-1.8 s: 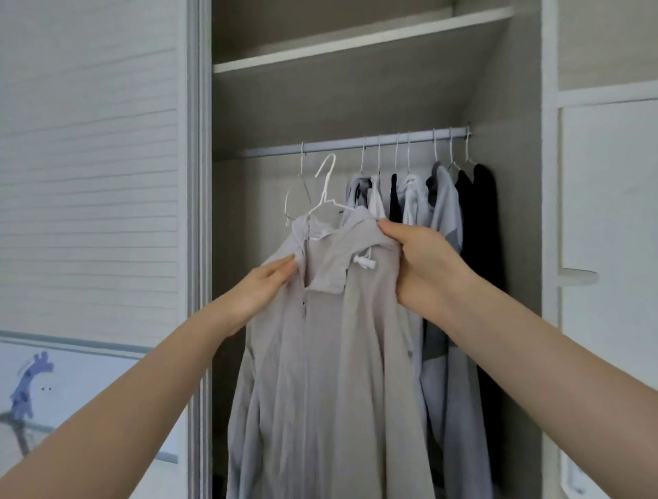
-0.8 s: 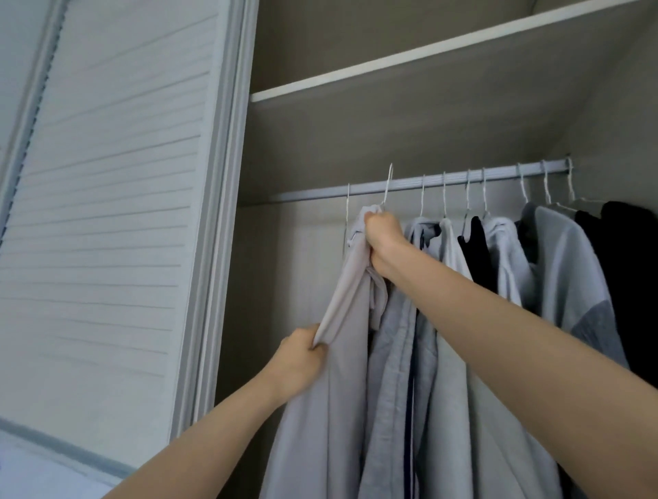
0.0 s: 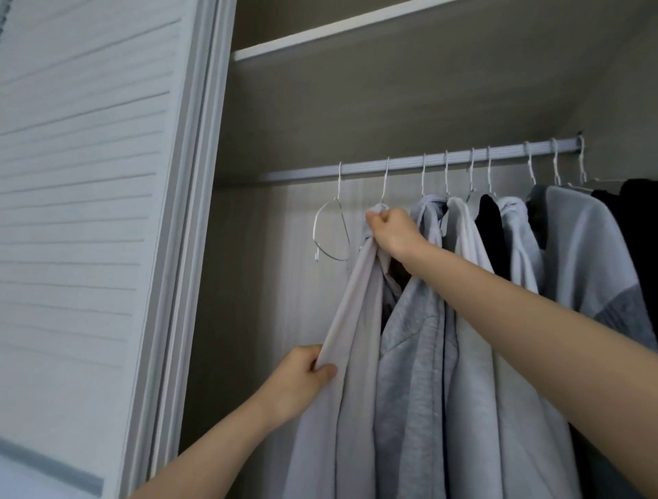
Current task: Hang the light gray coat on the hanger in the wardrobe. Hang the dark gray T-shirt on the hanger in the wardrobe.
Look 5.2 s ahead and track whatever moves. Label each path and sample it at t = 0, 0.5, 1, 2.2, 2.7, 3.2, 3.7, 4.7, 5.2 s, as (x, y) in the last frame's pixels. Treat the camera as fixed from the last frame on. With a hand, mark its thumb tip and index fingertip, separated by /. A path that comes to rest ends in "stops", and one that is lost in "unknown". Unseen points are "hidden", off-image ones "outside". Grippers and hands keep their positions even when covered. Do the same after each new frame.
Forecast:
light gray hooded coat with hanger: (344, 365) (322, 489) hidden hidden hidden hidden hidden hidden hidden
left hand: (333, 364)/(341, 362) (308, 440)/(312, 425) outside unknown
right hand: (373, 213)/(380, 231) (373, 265)/(379, 255) outside unknown

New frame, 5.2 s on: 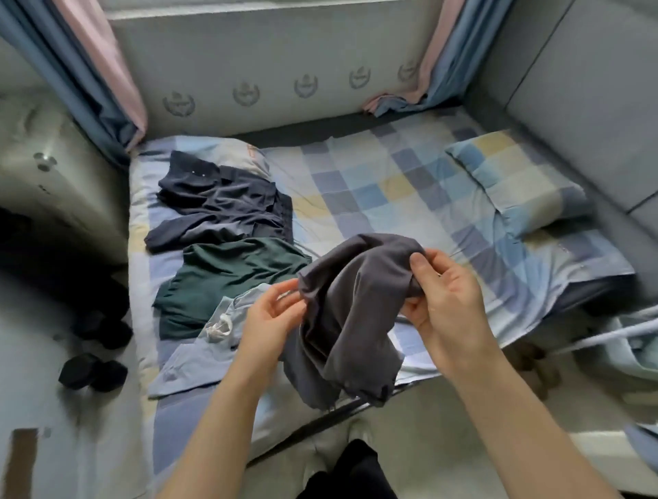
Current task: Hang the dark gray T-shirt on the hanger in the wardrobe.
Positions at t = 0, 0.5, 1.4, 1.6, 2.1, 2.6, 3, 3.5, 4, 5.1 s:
dark gray T-shirt: (352, 314) (522, 338) outside outside outside hidden hidden hidden outside hidden
left hand: (306, 312)/(305, 287) (482, 364)/(485, 371) outside unknown
right hand: (411, 257)/(398, 258) outside outside outside unknown

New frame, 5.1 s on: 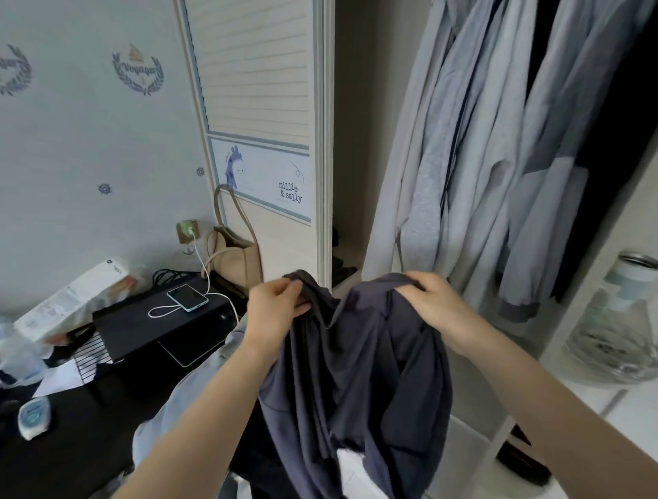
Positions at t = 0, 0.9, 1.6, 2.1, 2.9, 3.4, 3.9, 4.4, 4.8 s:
dark gray T-shirt: (355, 381) (358, 400) (329, 377) (321, 309) (353, 271) (372, 243) (373, 168) (362, 131) (359, 127)
left hand: (301, 286)/(304, 293) (338, 337)/(337, 338) (357, 265)/(361, 270) (334, 230)/(336, 233) (283, 227)/(288, 227) (342, 203)/(338, 212) (346, 104)/(352, 110) (372, 70)/(373, 67) (357, 67)/(363, 64)
right hand: (393, 282)/(379, 291) (401, 338)/(393, 336) (383, 343)/(389, 349) (350, 354)/(339, 321) (398, 227)/(388, 213) (404, 218)/(407, 220) (419, 105)/(423, 113) outside outside

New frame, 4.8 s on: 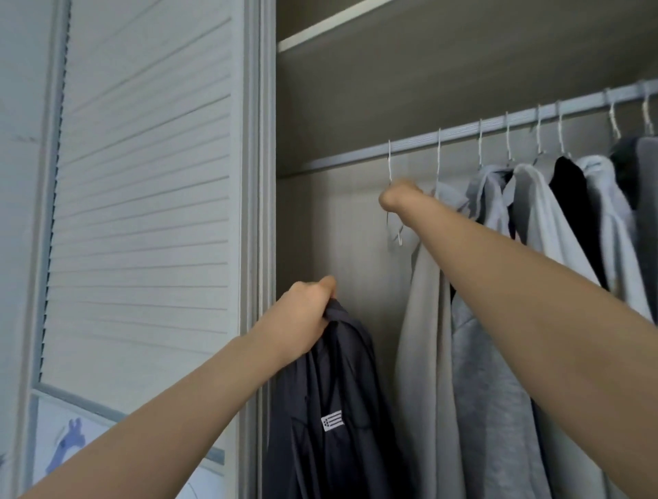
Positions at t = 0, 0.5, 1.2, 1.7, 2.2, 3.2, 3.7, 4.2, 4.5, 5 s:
dark gray T-shirt: (334, 417) (335, 414) outside outside outside outside outside outside outside outside
white wire hanger: (392, 211) (381, 187) (468, 373) outside outside outside outside outside outside outside
left hand: (318, 309)/(328, 305) (332, 326)/(330, 336) (344, 456)/(354, 472) outside outside (569, 455)/(578, 489) outside outside outside outside
right hand: (391, 201)/(397, 199) (387, 180)/(377, 189) (580, 380)/(564, 397) outside outside outside outside outside outside outside

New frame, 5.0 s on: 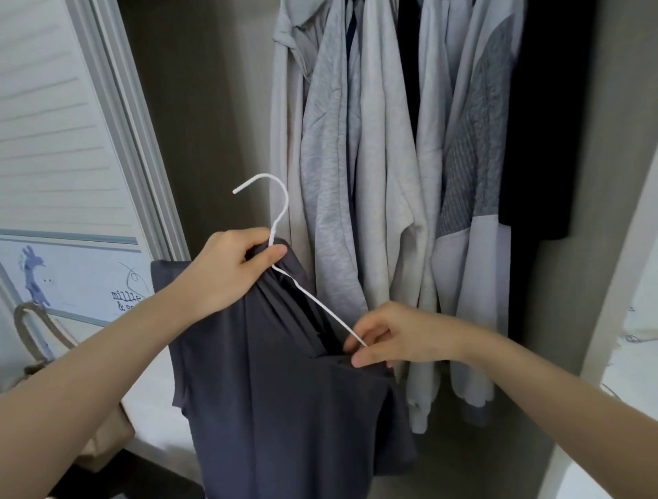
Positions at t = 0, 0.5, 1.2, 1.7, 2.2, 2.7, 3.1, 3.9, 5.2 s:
dark gray T-shirt: (283, 386) (276, 386) (300, 389) (312, 386) (296, 348) (286, 231) (245, 161) (270, 135) (265, 155)
white wire hanger: (290, 280) (273, 277) (281, 268) (305, 247) (268, 211) (245, 38) outside outside outside
left hand: (282, 244)/(256, 265) (262, 243)/(243, 263) (275, 244)/(254, 266) (224, 255)/(218, 293) (189, 214)/(188, 249) (245, 150)/(240, 123) (262, 120)/(222, 34) (249, 145)/(253, 128) (254, 185)/(240, 141)
right hand: (351, 360)/(345, 352) (364, 327)/(355, 321) (320, 292)/(358, 300) (383, 272)/(390, 291) (367, 240)/(358, 267) (303, 68)/(293, 92) outside (241, 1)/outside (250, 66)/(244, 1)

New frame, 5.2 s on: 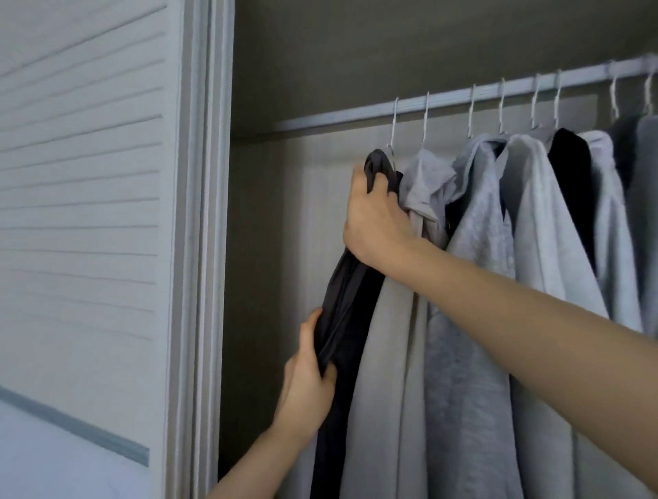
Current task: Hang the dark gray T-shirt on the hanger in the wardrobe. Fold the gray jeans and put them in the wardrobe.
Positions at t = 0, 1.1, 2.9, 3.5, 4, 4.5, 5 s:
dark gray T-shirt: (347, 319) outside hidden hidden hidden hidden hidden

